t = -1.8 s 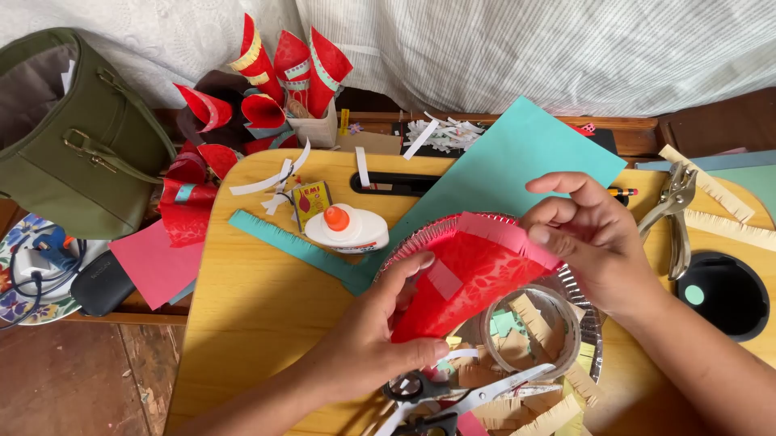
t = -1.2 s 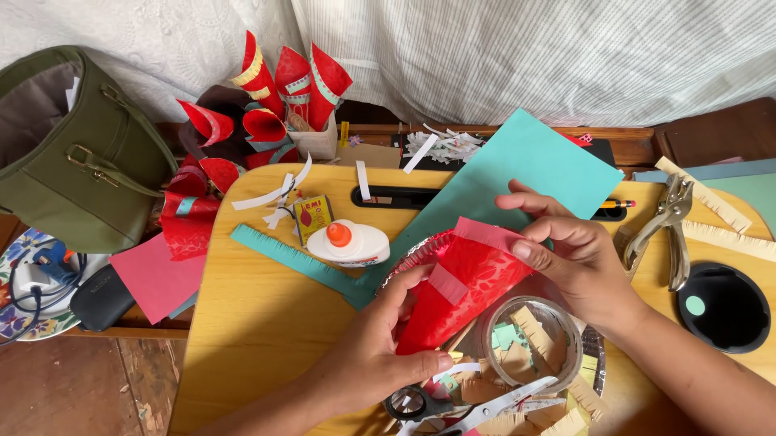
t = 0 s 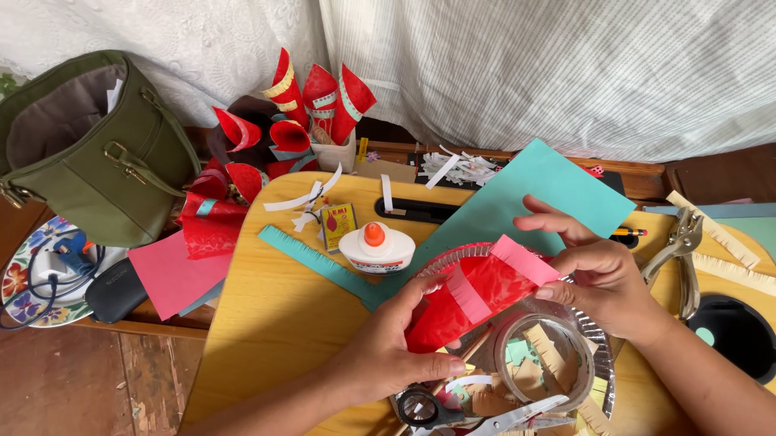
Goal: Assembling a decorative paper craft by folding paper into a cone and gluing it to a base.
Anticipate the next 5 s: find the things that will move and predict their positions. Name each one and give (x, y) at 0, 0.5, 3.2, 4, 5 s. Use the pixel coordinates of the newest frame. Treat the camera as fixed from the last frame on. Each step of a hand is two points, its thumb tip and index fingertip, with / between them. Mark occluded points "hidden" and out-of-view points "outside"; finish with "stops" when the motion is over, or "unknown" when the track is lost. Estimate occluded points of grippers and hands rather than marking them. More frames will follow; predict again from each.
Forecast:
red paper cone with pink fringe: (473, 294) (470, 294) outside outside (607, 189)
yellow pencil: (626, 231) (626, 231) (626, 231) hidden (280, 19)
left hand: (463, 366)/(461, 278) (460, 355)/(467, 291) (513, 348)/(523, 359) (660, 225)/(678, 232) (468, 221)/(458, 176)
right hand: (541, 289)/(540, 295) (543, 295)/(535, 292) (767, 176)/outside outside (629, 217)/(644, 183)

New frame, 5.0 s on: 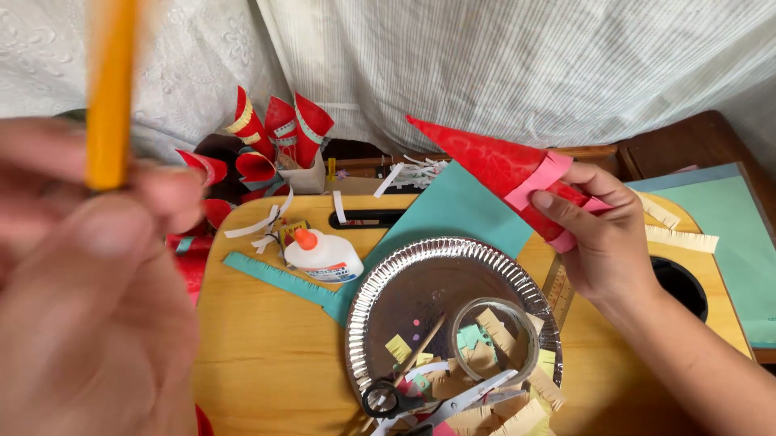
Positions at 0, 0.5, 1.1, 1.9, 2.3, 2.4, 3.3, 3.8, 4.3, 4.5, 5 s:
red paper cone with pink fringe: (515, 177) (473, 228) (465, 222) stops
yellow pencil: (113, 91) (289, 175) (364, 321) (385, 345) (388, 343) (395, 350) (394, 347) (384, 343) (381, 343) (394, 344) (401, 357)
left hand: (341, 222)/(322, 186) (449, 232)/(464, 237) (454, 255)/(446, 256) (441, 244)/(438, 260) (448, 248)/(444, 265) (457, 256)/(451, 268) (455, 257)/(448, 270) (447, 248)/(439, 263) (445, 248)/(440, 259) (448, 251)/(443, 263) (455, 261)/(448, 273)
right hand: (537, 199)/(545, 168) (496, 236)/(493, 218) (496, 253)/(486, 229) (497, 254)/(494, 225) (497, 255)/(492, 230) (495, 255)/(491, 227) (497, 254)/(494, 225) (497, 253)/(488, 236) (500, 247)/(492, 225) (490, 256)/(500, 232) (492, 255)/(494, 224)

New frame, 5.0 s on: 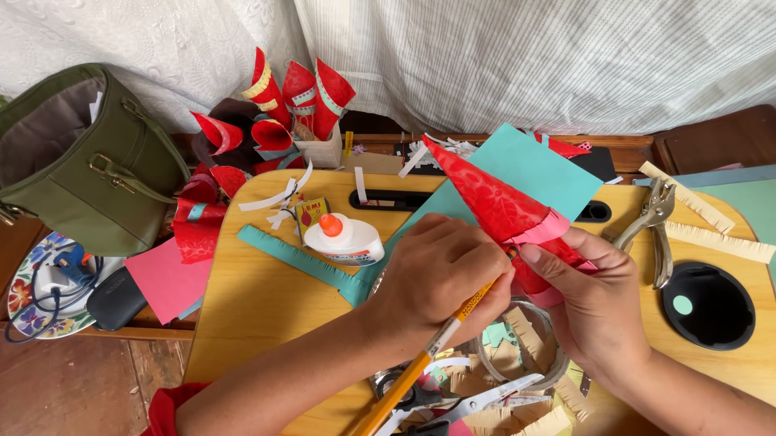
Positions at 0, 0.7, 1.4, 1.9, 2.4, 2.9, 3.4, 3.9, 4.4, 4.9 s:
red paper cone with pink fringe: (507, 216) (508, 216) (506, 218) (503, 224) (513, 236) (510, 224) (504, 218) (498, 218) (492, 220) (497, 224)
yellow pencil: (427, 355) (411, 343) (420, 346) (416, 343) (383, 311) (391, 314) (396, 338) (389, 332) (384, 328) (397, 347)
left hand: (498, 258)/(492, 272) (494, 251)/(481, 264) (499, 256)/(493, 267) (497, 249)/(493, 266) (495, 242)/(496, 234) (500, 259)/(505, 248) (492, 252)/(489, 266) (496, 254)/(485, 272) (503, 272)/(497, 275) (507, 273)/(493, 285)
right hand: (531, 252)/(536, 218) (535, 247)/(533, 221) (533, 253)/(531, 222) (526, 258)/(525, 232) (544, 241)/(508, 223) (552, 237)/(522, 227) (540, 257)/(526, 242) (532, 264)/(518, 248) (532, 264)/(508, 241) (528, 270)/(512, 264)

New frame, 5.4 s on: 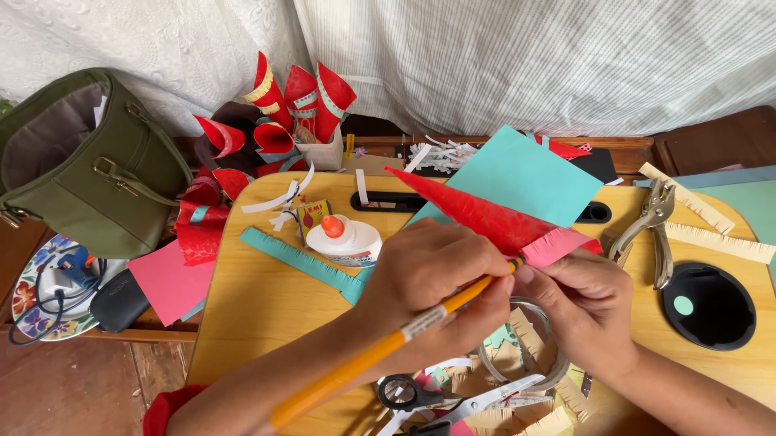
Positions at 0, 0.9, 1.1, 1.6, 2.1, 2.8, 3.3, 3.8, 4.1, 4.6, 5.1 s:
red paper cone with pink fringe: (500, 226) (522, 227) (522, 227) (520, 220) (515, 213) (523, 225) (534, 243) (531, 240) (528, 235) (521, 236) (506, 245)
yellow pencil: (388, 345) (328, 254) (339, 260) (365, 247) (369, 235) (416, 293) (430, 299) (433, 313) (426, 306) (424, 306) (426, 251)
white glue bottle with orange cap: (343, 240) (298, 288) (303, 291) (310, 261) (320, 243) (334, 245) stops
left hand: (505, 273)/(491, 286) (466, 218)/(459, 217) (471, 225)/(467, 223) (501, 238)/(496, 230) (496, 223)/(490, 223) (498, 255)/(492, 265) (503, 247)/(494, 254) (490, 243)/(490, 253) (493, 246)/(496, 253) (484, 238)/(488, 244) (472, 248)/(467, 248)
right hand: (524, 277)/(512, 265) (519, 273)/(534, 291) (529, 261)/(519, 252) (539, 252)/(524, 236) (544, 242)/(527, 229) (535, 256)/(513, 249) (527, 260)/(526, 289) (520, 260)/(508, 275) (522, 257)/(515, 281) (524, 254)/(508, 258) (509, 255)/(490, 242)

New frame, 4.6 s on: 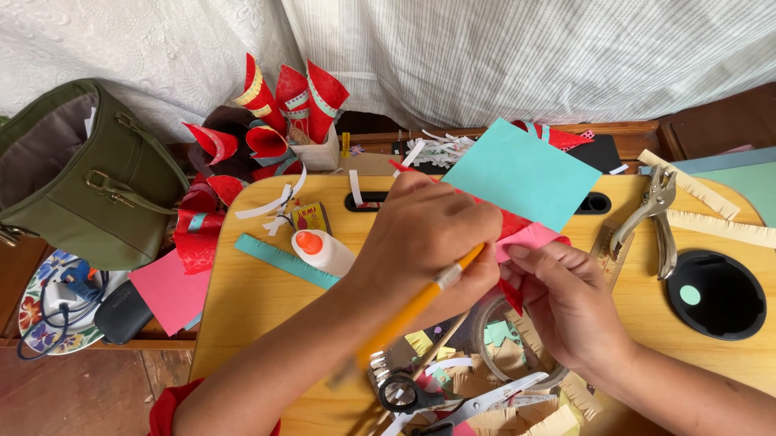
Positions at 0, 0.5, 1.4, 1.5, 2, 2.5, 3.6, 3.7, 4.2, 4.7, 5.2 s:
red paper cone with pink fringe: (514, 230) (499, 241) (494, 243) (496, 243) (500, 246) (506, 250) (494, 249) (505, 249) (501, 256) (512, 255) (630, 123)
yellow pencil: (412, 310) (414, 252) (431, 245) (416, 233) (403, 237) (424, 250) (384, 277) (393, 238) (467, 207) (442, 178) (464, 124)
left hand: (472, 237)/(475, 244) (461, 247)/(454, 248) (456, 241)/(444, 244) (461, 243)/(445, 250) (465, 249)/(457, 252) (469, 255)/(460, 261) (468, 254)/(488, 248) (486, 246)/(486, 249) (475, 250)/(464, 259) (502, 263)/(488, 265) (499, 229)/(492, 193)
right hand: (517, 249)/(501, 254) (503, 251)/(482, 238) (510, 252)/(494, 251) (505, 252)/(490, 249) (506, 258)/(484, 256) (500, 269)/(490, 293) (512, 271)/(482, 267) (505, 270)/(483, 270) (488, 277)/(476, 298) (491, 276)/(476, 299) (687, 143)/(675, 149)

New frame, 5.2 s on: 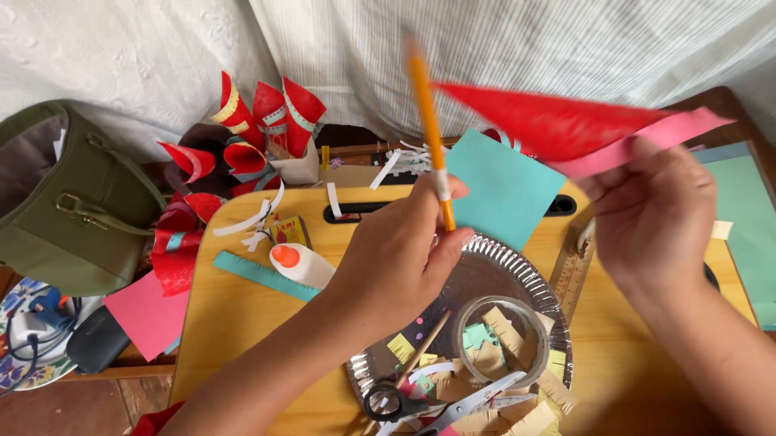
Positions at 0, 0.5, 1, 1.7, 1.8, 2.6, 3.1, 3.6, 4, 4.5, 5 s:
red paper cone with pink fringe: (582, 127) (665, 78) (584, 137) (515, 167) (501, 155) (478, 187) (478, 184) (479, 183) (477, 182) (483, 183) (489, 188)
yellow pencil: (430, 133) (501, 220) (499, 238) hidden hidden (407, 226) stops
left hand: (467, 231)/(460, 196) (434, 207)/(439, 198) (428, 220)/(439, 216) (450, 228)/(438, 224) (469, 233)/(448, 238) (491, 267)/(481, 260) (491, 273)/(486, 258) (491, 276)/(487, 244) (486, 275)/(482, 252) (486, 276)/(477, 273) (483, 276)/(481, 273)
right hand: (633, 144)/(622, 150) (733, 107)/(723, 99) (632, 132)/(619, 144) (662, 154)/(634, 128) (700, 135)/(698, 92) (460, 255)/(452, 215) (461, 256)/(455, 211) (458, 253)/(459, 210) (469, 252)/(462, 212) (460, 266)/(457, 209) (458, 270)/(455, 209)

